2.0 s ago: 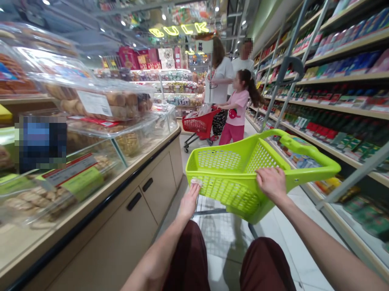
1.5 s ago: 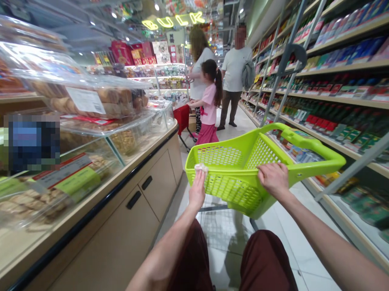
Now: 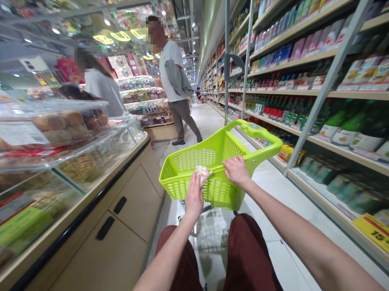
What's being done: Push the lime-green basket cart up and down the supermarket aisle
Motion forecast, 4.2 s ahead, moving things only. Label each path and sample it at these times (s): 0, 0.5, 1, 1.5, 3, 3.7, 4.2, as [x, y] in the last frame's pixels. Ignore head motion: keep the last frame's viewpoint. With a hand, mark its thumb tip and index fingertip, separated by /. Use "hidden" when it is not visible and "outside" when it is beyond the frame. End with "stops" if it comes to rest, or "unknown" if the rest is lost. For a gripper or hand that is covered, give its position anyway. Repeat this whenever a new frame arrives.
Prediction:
crumpled white wipe: [202, 174] [213, 187] [235, 157] [228, 157] [212, 164] [202, 167] [186, 173]
left hand: [198, 192]/[200, 177] [203, 197]/[210, 183] [230, 173]/[236, 160] [228, 169]/[233, 158] [211, 174]/[213, 163] [200, 177]/[205, 167] [184, 182]/[188, 172]
right hand: [226, 169]/[222, 165] [229, 171]/[220, 163] [250, 161]/[245, 148] [248, 162]/[243, 149] [223, 166]/[220, 158] [221, 170]/[217, 164] [225, 170]/[221, 163]

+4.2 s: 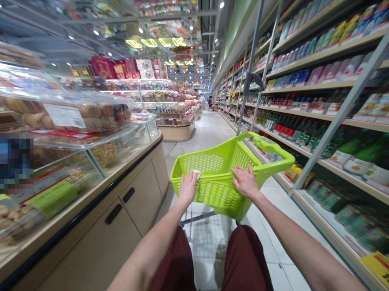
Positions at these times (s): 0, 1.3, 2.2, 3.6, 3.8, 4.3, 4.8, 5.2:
lime-green basket cart: [224, 176] [232, 173] [225, 171] [216, 166] stops
crumpled white wipe: [196, 175] [200, 187] [194, 182] [197, 183] [201, 187] [187, 211] [192, 195] [210, 190]
left hand: [193, 183]/[198, 174] [194, 196]/[203, 188] [187, 191]/[195, 182] [193, 192]/[199, 182] [200, 195]/[199, 182] [182, 206]/[190, 209] [178, 209]/[178, 206] [187, 194]/[196, 184]
right hand: [235, 177]/[231, 170] [238, 180]/[242, 174] [217, 192]/[216, 182] [211, 191]/[212, 180] [212, 191]/[214, 181] [186, 216]/[184, 203] [194, 208]/[189, 202] [215, 205]/[207, 194]

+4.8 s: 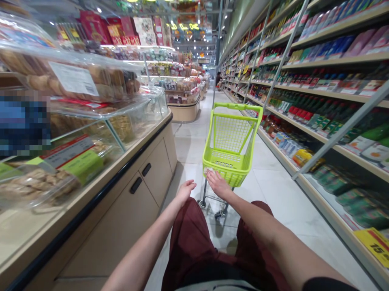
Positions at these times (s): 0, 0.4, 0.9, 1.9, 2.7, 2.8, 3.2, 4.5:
lime-green basket cart: [230, 147] [231, 145] [231, 141] [224, 140] stops
crumpled white wipe: [208, 172] [228, 167] [230, 158] [224, 174] [240, 166] [247, 161] [234, 177] [208, 171]
left hand: [196, 184]/[195, 181] [205, 171]/[213, 162] [208, 167]/[214, 157] [211, 174]/[218, 165] [219, 181]/[225, 171] [220, 182]/[226, 171] [218, 183]/[225, 171] [197, 181]/[200, 168]
right hand: [210, 184]/[205, 179] [234, 182]/[226, 171] [233, 172]/[227, 161] [225, 184]/[220, 178] [243, 180]/[240, 167] [246, 174]/[244, 162] [239, 187]/[233, 176] [214, 180]/[206, 174]

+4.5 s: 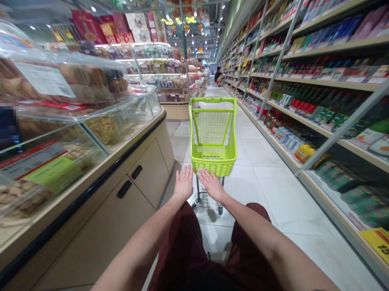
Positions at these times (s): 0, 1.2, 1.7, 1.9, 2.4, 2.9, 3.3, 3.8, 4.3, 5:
lime-green basket cart: [213, 139] [214, 139] [214, 139] [213, 141] [218, 144] [222, 146] [228, 149] [246, 160] [246, 157] [235, 165]
crumpled white wipe: [200, 172] [225, 176] [229, 157] [221, 160] [247, 160] [241, 159] [250, 167] [257, 163] [265, 159] [231, 153]
left hand: [189, 183]/[192, 169] [212, 187]/[219, 175] [198, 173]/[201, 158] [198, 175]/[201, 160] [221, 181]/[226, 167] [213, 183]/[218, 168] [213, 173]/[217, 158] [228, 164]/[234, 153] [203, 153]/[210, 140] [195, 164]/[202, 145]
right hand: [206, 181]/[198, 175] [229, 188]/[220, 180] [226, 172]/[222, 159] [222, 175]/[215, 162] [251, 173]/[244, 160] [242, 166]/[239, 157] [249, 171]/[248, 162] unknown

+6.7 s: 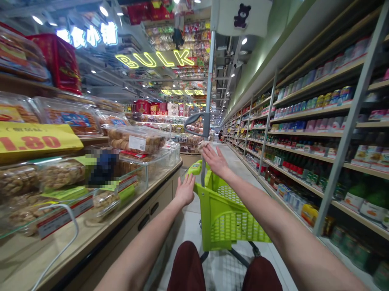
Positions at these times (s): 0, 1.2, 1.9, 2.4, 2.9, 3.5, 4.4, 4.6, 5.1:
lime-green basket cart: [226, 209] [236, 205] [239, 205] [237, 203] [237, 208] [234, 206] [230, 204] [229, 201] [227, 195]
crumpled white wipe: [204, 146] [211, 182] [220, 189] [242, 198] [242, 202] [249, 203] [271, 209] [271, 207] [266, 204]
left hand: [190, 193]/[194, 177] [194, 193]/[199, 180] [206, 194]/[209, 183] [209, 192]/[211, 187] [211, 201]/[218, 192] [211, 201]/[216, 191] [209, 202]/[214, 189] [209, 201]/[215, 188] [208, 197]/[213, 185]
right hand: [208, 160]/[201, 154] [214, 194]/[208, 182] [221, 202]/[217, 189] [246, 211]/[239, 199] [246, 214]/[239, 202] [255, 216]/[247, 203] [278, 219]/[270, 208] [278, 219]/[270, 207] [271, 216]/[265, 203]

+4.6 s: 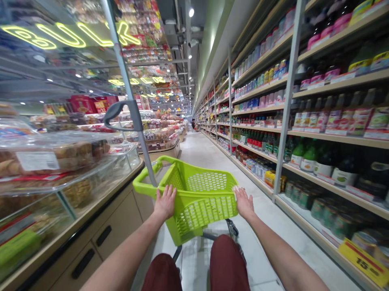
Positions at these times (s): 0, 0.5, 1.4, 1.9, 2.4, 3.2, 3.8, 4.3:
lime-green basket cart: [193, 199] [190, 192] [189, 186] [190, 185] [193, 183] stops
crumpled white wipe: [235, 190] [231, 188] [224, 184] [212, 185] [205, 181] [216, 180] [221, 180] [194, 180]
left hand: [169, 207]/[176, 189] [168, 203]/[174, 186] [169, 199]/[173, 184] [173, 196]/[174, 183] [174, 194]/[175, 182] [176, 197]/[179, 184] [174, 194]/[180, 182] [178, 198]/[182, 181]
right hand: [242, 200]/[235, 190] [237, 198]/[231, 187] [223, 194]/[221, 185] [217, 194]/[210, 187] [206, 194]/[201, 184] [216, 189]/[214, 181] [224, 192]/[217, 183] [195, 191]/[189, 182]

